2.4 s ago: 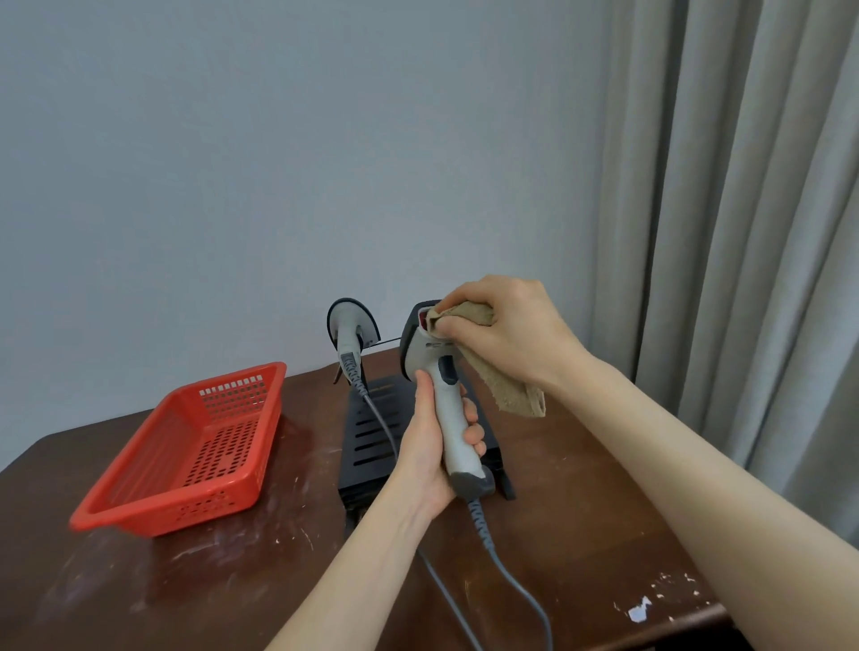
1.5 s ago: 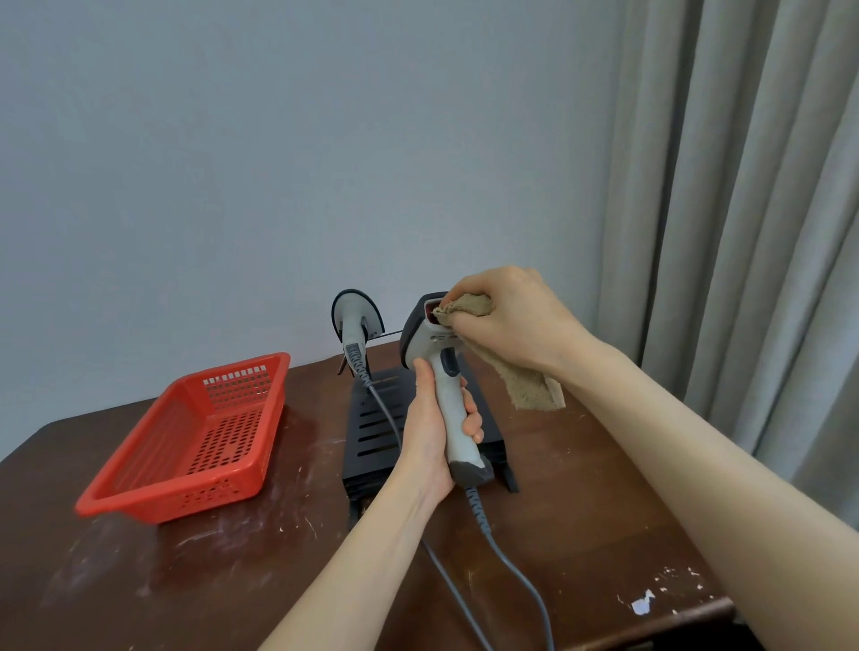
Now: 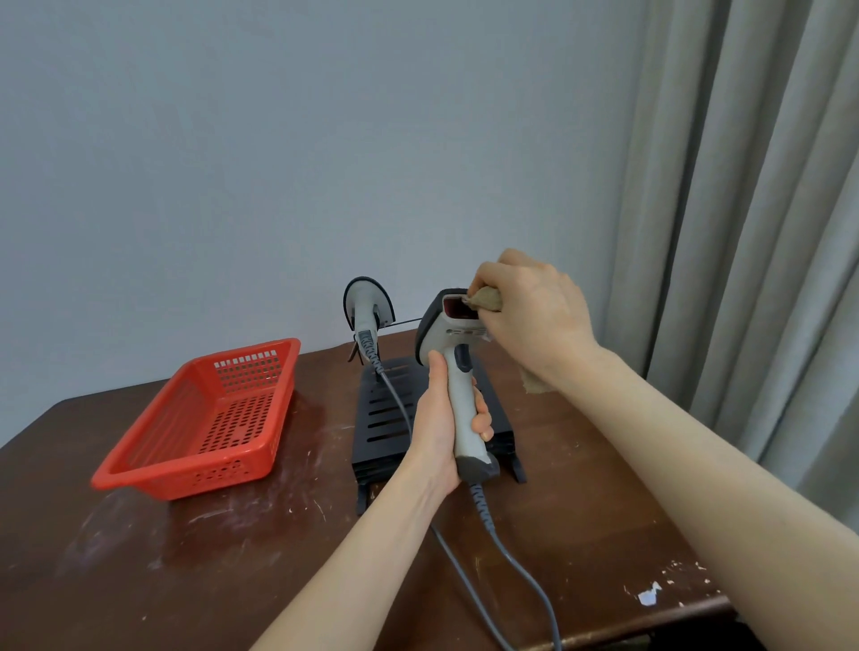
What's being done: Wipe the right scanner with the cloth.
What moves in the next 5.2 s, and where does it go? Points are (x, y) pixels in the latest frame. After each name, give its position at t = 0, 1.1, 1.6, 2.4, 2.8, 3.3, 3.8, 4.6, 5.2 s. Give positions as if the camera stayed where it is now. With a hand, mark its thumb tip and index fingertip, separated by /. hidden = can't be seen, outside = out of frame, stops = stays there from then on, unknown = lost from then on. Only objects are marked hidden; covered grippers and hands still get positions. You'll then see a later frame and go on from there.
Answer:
gray and black barcode scanner: (456, 369) (455, 371) (451, 368) (458, 366) (455, 366) (453, 362) (448, 361) stops
beige frayed cloth: (517, 346) (542, 362) (563, 360) (517, 356) (565, 358) (537, 360) (507, 360) (525, 344) (541, 360)
left hand: (445, 349)/(485, 388) (438, 349)/(476, 389) (435, 346)/(473, 386) (445, 345)/(483, 387) (436, 343)/(475, 385) (434, 338)/(478, 382) (430, 337)/(472, 381) (432, 334)/(465, 372) (434, 337)/(463, 368)
right hand: (487, 289)/(476, 289) (485, 301)/(477, 304) (534, 296)/(518, 273) (461, 300)/(459, 296) (525, 280)/(509, 280) (502, 286)/(490, 286) (448, 293)/(445, 287) (499, 276)/(494, 282) (505, 289)/(490, 293)

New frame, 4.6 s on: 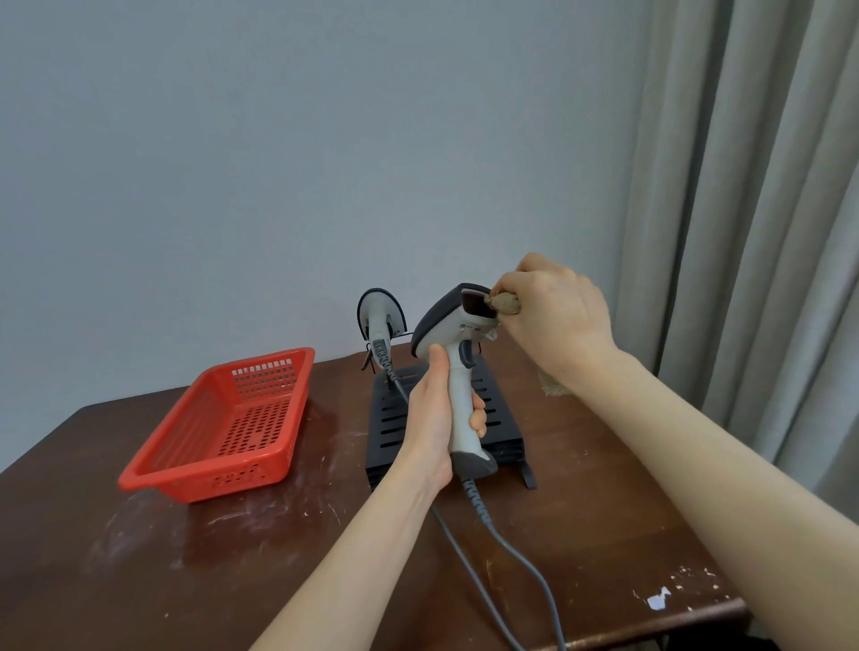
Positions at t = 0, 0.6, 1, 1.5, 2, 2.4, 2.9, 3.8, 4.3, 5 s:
beige frayed cloth: (534, 352) (550, 367) (542, 371) (547, 369) (543, 354) (527, 357) (525, 401) (548, 385) (549, 386) (535, 376)
left hand: (444, 342)/(476, 379) (446, 345)/(474, 376) (445, 348)/(474, 383) (447, 352)/(478, 390) (437, 354)/(480, 378) (450, 343)/(498, 363) (451, 343)/(493, 363) (451, 346)/(483, 382) stops
right hand: (509, 286)/(504, 293) (514, 300)/(501, 303) (506, 323)/(494, 322) (518, 298)/(507, 299) (545, 324)/(537, 283) (530, 321)/(544, 304) (491, 363)/(488, 364) (502, 300)/(483, 294) (507, 299)/(495, 305) (479, 300)/(463, 295)

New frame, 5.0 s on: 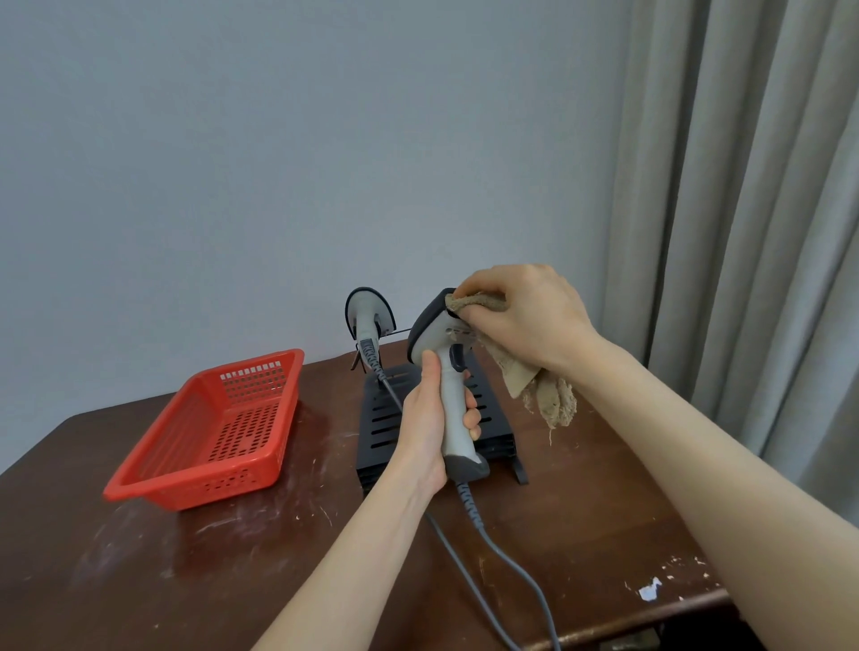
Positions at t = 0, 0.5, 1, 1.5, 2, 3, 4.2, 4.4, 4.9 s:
gray and black barcode scanner: (450, 368) (447, 368) (446, 365) (446, 367) (449, 371) (448, 375) (448, 380) (455, 383) (459, 383)
beige frayed cloth: (521, 372) (543, 375) (507, 380) (539, 374) (531, 364) (550, 378) (559, 382) (533, 387) (514, 387)
left hand: (437, 347)/(473, 380) (437, 348)/(467, 377) (434, 341)/(469, 377) (432, 344)/(464, 374) (438, 347)/(460, 381) (437, 351)/(461, 388) (438, 359)/(469, 391) (441, 362)/(474, 395) (445, 363)/(481, 393)
right hand: (463, 297)/(447, 293) (505, 297)/(480, 302) (484, 317)/(500, 325) (504, 303)/(500, 297) (490, 299)/(492, 304) (489, 333)/(480, 321) (528, 309)/(511, 308) (492, 316)/(481, 316) (468, 317)/(462, 318)

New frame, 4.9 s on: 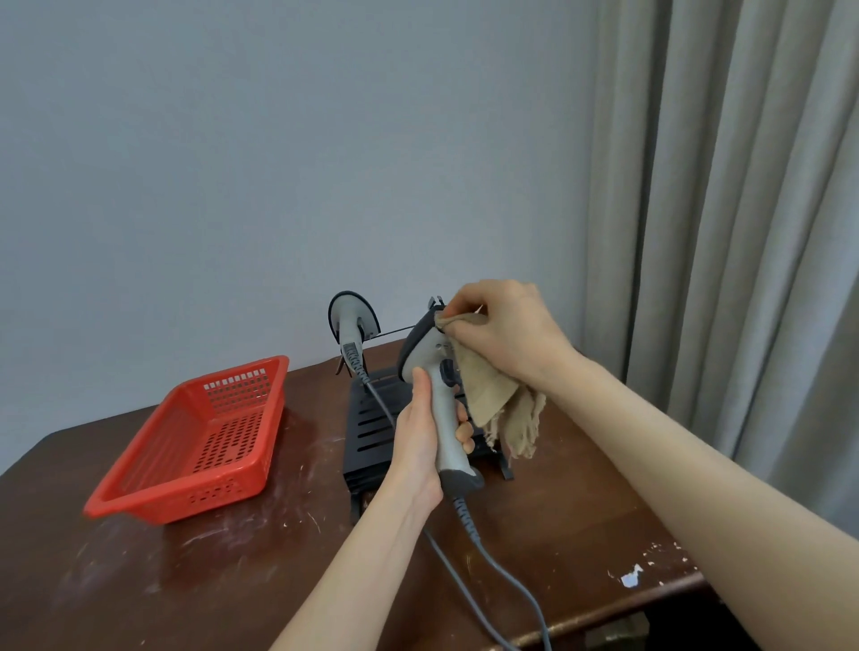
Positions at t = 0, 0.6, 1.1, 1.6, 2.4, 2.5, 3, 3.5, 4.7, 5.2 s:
beige frayed cloth: (494, 385) (508, 389) (526, 383) (499, 385) (472, 386) (472, 389) (503, 381) (529, 384) (512, 393) (500, 381)
left hand: (427, 364)/(464, 393) (416, 372)/(460, 397) (415, 370)/(457, 393) (416, 364)/(452, 397) (414, 359)/(443, 371) (413, 361)/(435, 363) (421, 366)/(441, 392) (414, 361)/(440, 390) (418, 366)/(452, 397) (418, 373)/(458, 399)
right hand: (447, 318)/(442, 319) (463, 313)/(459, 314) (489, 303)/(482, 304) (471, 310)/(464, 306) (458, 310)/(446, 316) (455, 317)/(445, 321) (467, 327)/(465, 338) (465, 317)/(455, 322) (477, 315)/(458, 318) (466, 309)/(448, 308)

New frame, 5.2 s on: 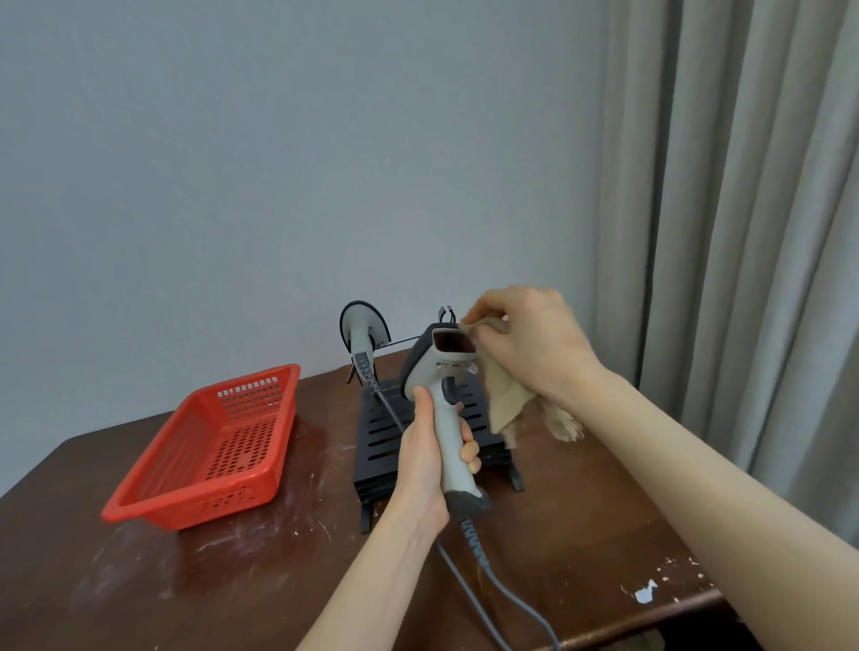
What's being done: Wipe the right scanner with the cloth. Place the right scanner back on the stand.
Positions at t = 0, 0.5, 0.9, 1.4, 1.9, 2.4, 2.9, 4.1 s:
gray and black barcode scanner: (443, 401) (432, 381) (418, 348) (437, 308) (454, 273) (459, 276) (451, 281) (440, 307)
beige frayed cloth: (515, 393) (548, 406) (555, 455) (568, 476) stops
left hand: (431, 383)/(469, 409) (416, 362)/(451, 388) (416, 336)/(433, 352) (448, 321)/(449, 313) (448, 290)/(455, 277) (471, 362)/(415, 321) (459, 361)/(434, 356) (447, 360)/(440, 360)
right hand: (478, 320)/(460, 319) (517, 325)/(498, 326) (531, 401)/(525, 402) (457, 306)/(457, 318) (447, 299)/(455, 317) (460, 301)/(478, 313) (453, 302)/(470, 315) (445, 327)/(445, 308)

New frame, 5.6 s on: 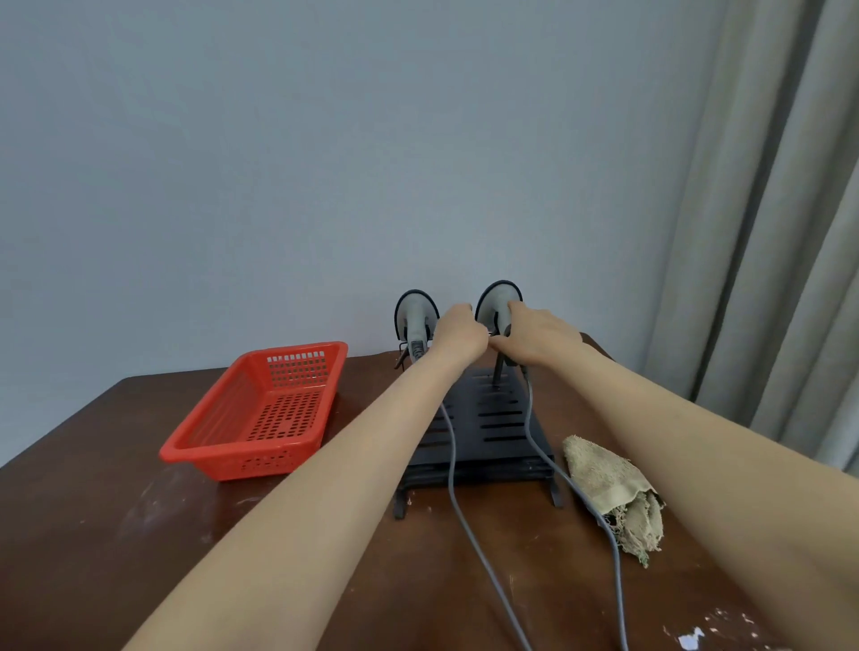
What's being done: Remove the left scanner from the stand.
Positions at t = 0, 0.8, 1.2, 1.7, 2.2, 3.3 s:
gray and black barcode scanner: (416, 323) (416, 323) (406, 324) (406, 324) (407, 302) (448, 376)
left hand: (466, 328)/(465, 307) (403, 356)/(391, 344) (430, 369)/(417, 361) (423, 361)/(419, 370) (425, 367)/(414, 368) (391, 333)/(407, 341)
right hand: (494, 336)/(513, 323) (407, 317)/(421, 336) (396, 326)/(423, 346) (397, 335)/(414, 349) (401, 314)/(418, 333) (477, 394)/(468, 426)

